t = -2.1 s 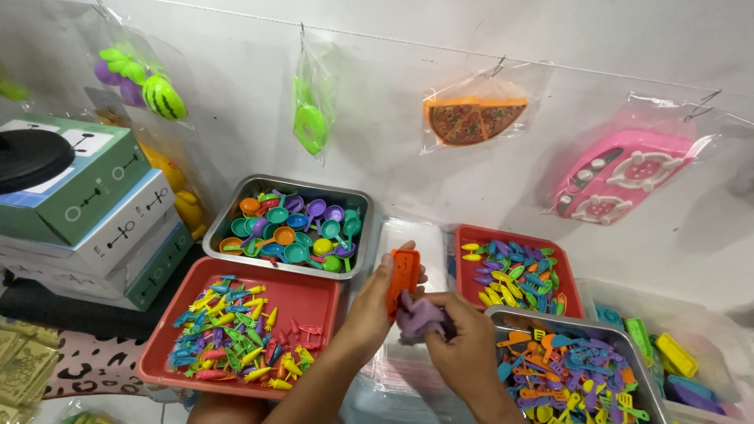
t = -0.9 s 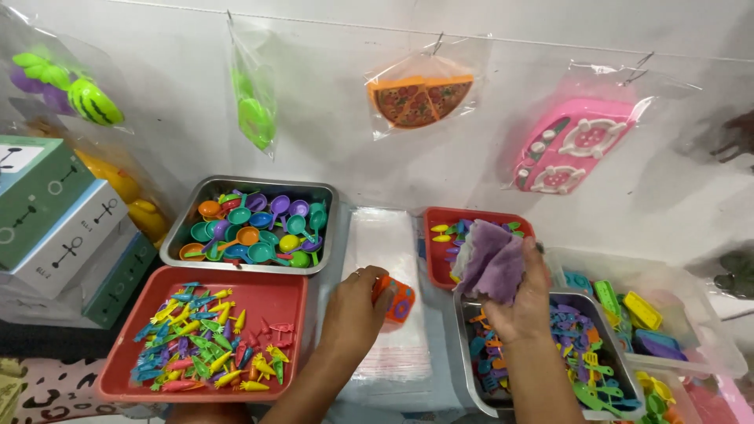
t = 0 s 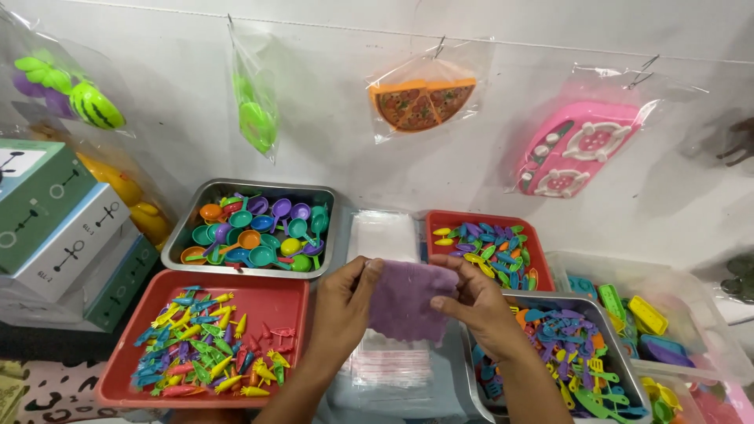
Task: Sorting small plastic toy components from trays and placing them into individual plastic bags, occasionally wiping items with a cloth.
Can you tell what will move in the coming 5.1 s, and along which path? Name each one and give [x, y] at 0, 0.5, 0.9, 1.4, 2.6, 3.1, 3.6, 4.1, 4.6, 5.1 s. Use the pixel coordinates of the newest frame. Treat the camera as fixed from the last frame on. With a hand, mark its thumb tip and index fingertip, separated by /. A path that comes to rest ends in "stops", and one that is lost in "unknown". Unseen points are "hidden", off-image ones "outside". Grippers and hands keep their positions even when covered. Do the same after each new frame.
purple cloth: [410, 300] [421, 301] [460, 255] [422, 223] [422, 223] [422, 223] [422, 223] [422, 223] [420, 224] [463, 223]
small blue toy pot: hidden hidden hidden hidden hidden outside [719, 405] [418, 291] [362, 256] [368, 254]
left hand: [379, 264]/[382, 283] [391, 279]/[381, 274] [380, 307]/[371, 280] [359, 311]/[369, 289] [350, 321]/[357, 289] [313, 315]/[318, 284] [377, 318]/[380, 293] [413, 303]/[434, 280] [351, 255]/[374, 241] [365, 250]/[378, 251]
right hand: [433, 304]/[431, 264] [446, 280]/[442, 268] [476, 239]/[470, 227] [405, 290]/[411, 263] [696, 422]/[700, 418] outside [698, 414]/[732, 406] [414, 321]/[417, 273] [422, 246]/[418, 242] [482, 217]/[469, 213]

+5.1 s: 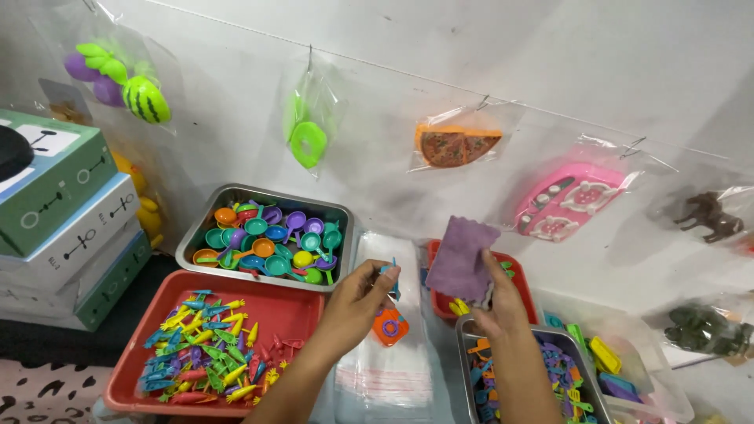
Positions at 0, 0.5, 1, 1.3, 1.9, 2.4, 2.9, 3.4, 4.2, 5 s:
purple cloth: [462, 259] [416, 310] [415, 329] [439, 299] [416, 303] [447, 305] [479, 308] [418, 313] [379, 277] [398, 277]
small blue toy pot: [392, 278] [411, 291] [423, 302] [411, 298] [427, 311] [442, 322] hidden hidden [384, 324] [384, 324]
left hand: [393, 273]/[399, 276] [415, 301]/[418, 294] [427, 317]/[431, 294] [402, 286]/[424, 283] [425, 304]/[401, 275] [455, 330]/[450, 305] [389, 329]/[393, 278] [432, 319]/[434, 319] [397, 280]/[398, 299] [405, 287]/[393, 318]
right hand: [486, 256]/[472, 251] [422, 332]/[422, 309] [426, 338]/[421, 341] [464, 320]/[451, 301] [434, 326]/[428, 325] [459, 307]/[452, 320] [492, 291]/[487, 299] [447, 305]/[442, 298] [480, 360]/[481, 345] [525, 333]/[526, 323]

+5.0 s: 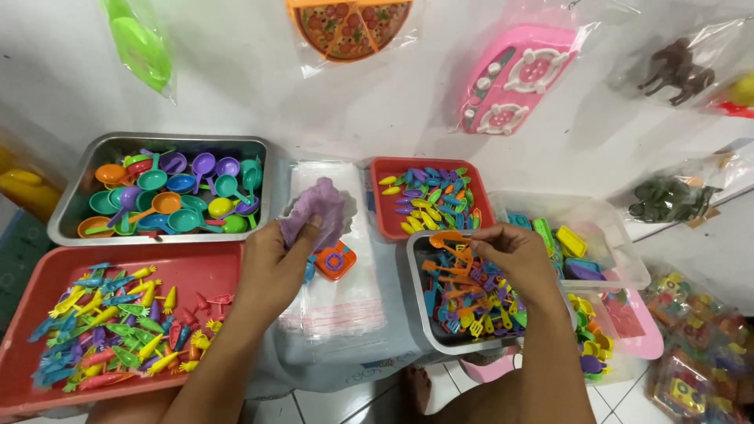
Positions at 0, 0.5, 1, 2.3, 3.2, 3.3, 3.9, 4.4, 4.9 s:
purple cloth: [317, 213] [368, 258] [356, 273] [346, 269] [338, 262] [338, 262] [335, 261] [351, 252] [324, 254]
orange toy utensil set: [452, 245] [402, 275] [390, 282] [382, 257] [370, 234] [369, 234] [351, 235] [360, 223] [335, 231]
left hand: [315, 224]/[304, 263] [357, 247]/[357, 279] [362, 271]/[364, 275] [351, 263]/[349, 262] [343, 253]/[347, 241] [340, 253]/[345, 246] [349, 253]/[348, 238] [350, 264]/[351, 245] [343, 248]/[332, 230]
right hand: [473, 245]/[474, 235] [415, 255]/[410, 239] [377, 248]/[378, 235] [394, 236]/[391, 225] [381, 244]/[380, 234] [379, 245]/[377, 235] [369, 248]/[367, 234] [382, 235]/[378, 224] [360, 260]/[349, 243]

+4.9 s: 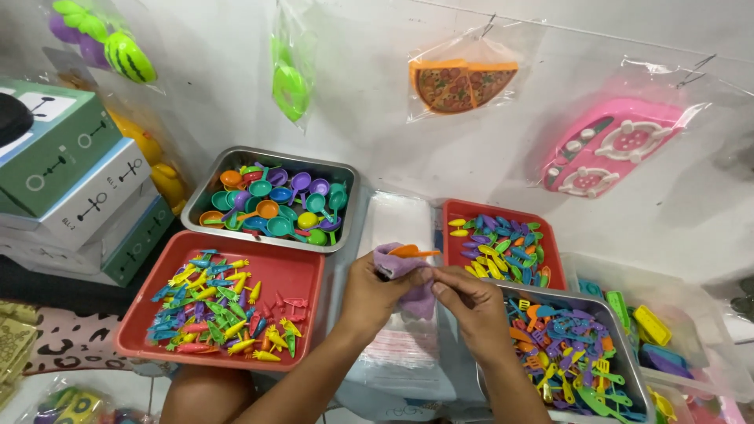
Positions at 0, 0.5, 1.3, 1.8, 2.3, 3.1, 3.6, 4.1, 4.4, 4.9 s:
purple cloth: [406, 278] [415, 276] [410, 274] [401, 264] [405, 272] [392, 254] [415, 283] [428, 282] [419, 293] [439, 280]
orange toy utensil set: [417, 259] [437, 261] [453, 245] [441, 260] [432, 246] [471, 268] [425, 323] stops
left hand: [426, 275]/[416, 257] [422, 274]/[423, 263] [424, 274]/[419, 262] [411, 264]/[407, 252] [417, 269]/[418, 262] [397, 251]/[401, 253] [408, 283]/[406, 287] [428, 275]/[423, 273] [429, 272]/[413, 276] [428, 287]/[426, 264]
right hand: [436, 290]/[429, 272] [452, 277]/[450, 266] [464, 270]/[464, 260] [441, 284]/[443, 271] [435, 284]/[431, 265] [482, 256]/[480, 255] [434, 281]/[434, 265] [430, 295]/[443, 273] [450, 275]/[438, 282] [457, 266]/[450, 258]

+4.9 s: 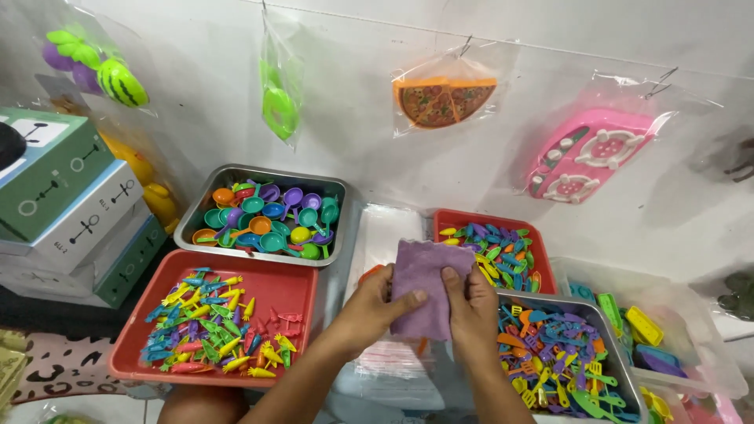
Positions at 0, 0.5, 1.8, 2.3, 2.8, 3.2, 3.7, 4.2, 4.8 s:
purple cloth: [429, 289] [429, 298] [293, 215] [325, 226] [333, 235] [349, 245] [395, 296] [388, 297] [404, 303]
small purple toy food piece: hidden hidden hidden hidden [464, 234] [464, 229] [404, 291] [406, 299] [422, 288]
left hand: [417, 296]/[416, 273] [403, 281]/[410, 280] [269, 209]/[283, 208] [310, 215]/[322, 227] [326, 226]/[326, 247] [339, 232]/[346, 259] [385, 289]/[400, 278] [395, 287]/[398, 282] [402, 295]/[399, 292]
right hand: [445, 274]/[439, 267] [448, 280]/[450, 278] [390, 323]/[390, 306] [496, 272]/[493, 261] [466, 254]/[466, 248] [472, 239]/[475, 223] [412, 285]/[409, 270] [423, 281]/[415, 263] [415, 305]/[415, 287]

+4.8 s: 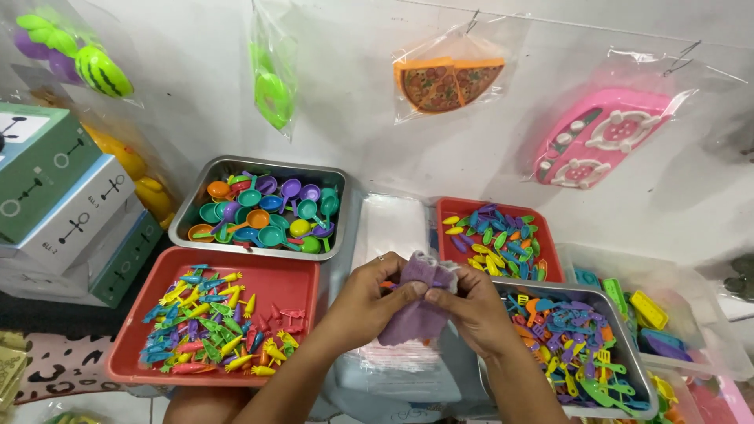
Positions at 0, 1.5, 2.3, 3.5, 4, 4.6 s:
purple cloth: [421, 299] [419, 284] [413, 279] [423, 289] [412, 299] [404, 296]
left hand: [419, 291]/[415, 288] [412, 273]/[418, 265] [411, 272]/[417, 258] [424, 293]/[433, 270] [418, 283]/[422, 274] [413, 277]/[412, 278]
right hand: [431, 300]/[430, 281] [430, 280]/[442, 243] [436, 290]/[434, 276] [444, 278]/[448, 262] [431, 284]/[428, 265] [420, 281]/[420, 262]

